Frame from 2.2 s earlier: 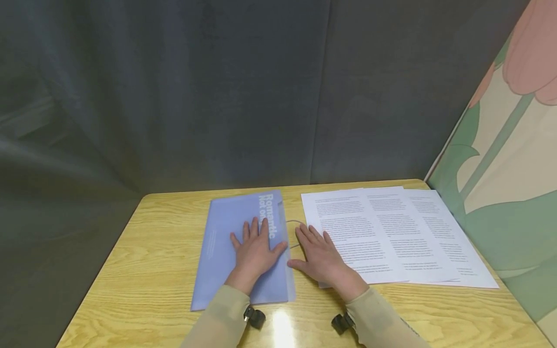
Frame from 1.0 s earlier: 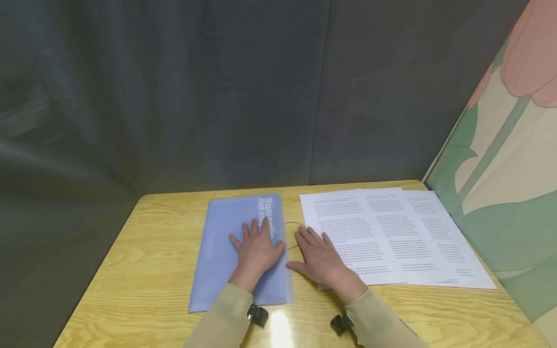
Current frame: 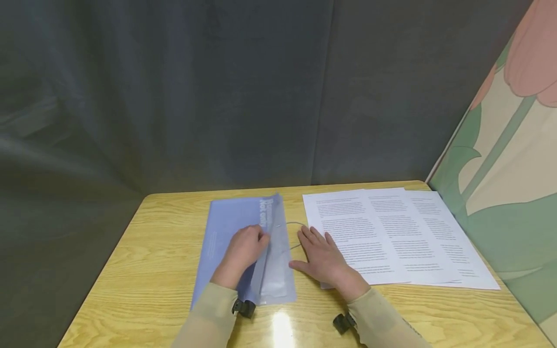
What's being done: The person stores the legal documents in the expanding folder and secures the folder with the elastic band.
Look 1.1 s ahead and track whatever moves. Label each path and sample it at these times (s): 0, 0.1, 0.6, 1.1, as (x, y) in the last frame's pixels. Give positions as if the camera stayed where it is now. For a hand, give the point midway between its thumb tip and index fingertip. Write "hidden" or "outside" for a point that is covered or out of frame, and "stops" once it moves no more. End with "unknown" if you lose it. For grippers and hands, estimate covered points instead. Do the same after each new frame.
left hand: (271, 238) (272, 240) (261, 232) (250, 228)

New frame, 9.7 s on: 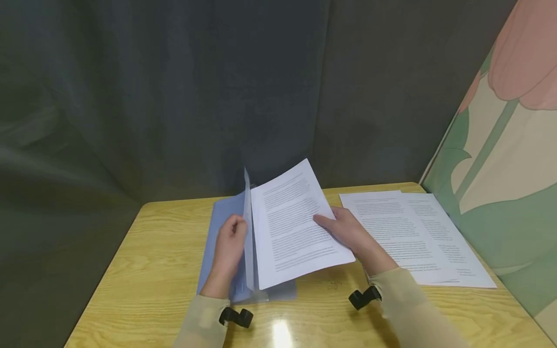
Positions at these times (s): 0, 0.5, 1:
white printed document: (293, 223) (284, 223) (277, 223)
right hand: (321, 214) (314, 213) (307, 214)

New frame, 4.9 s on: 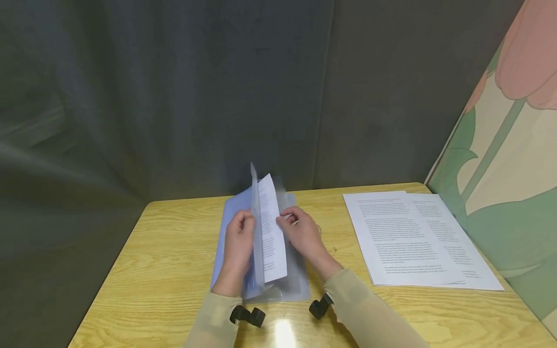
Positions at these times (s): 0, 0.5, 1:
right hand: (286, 218) (302, 211) (325, 211)

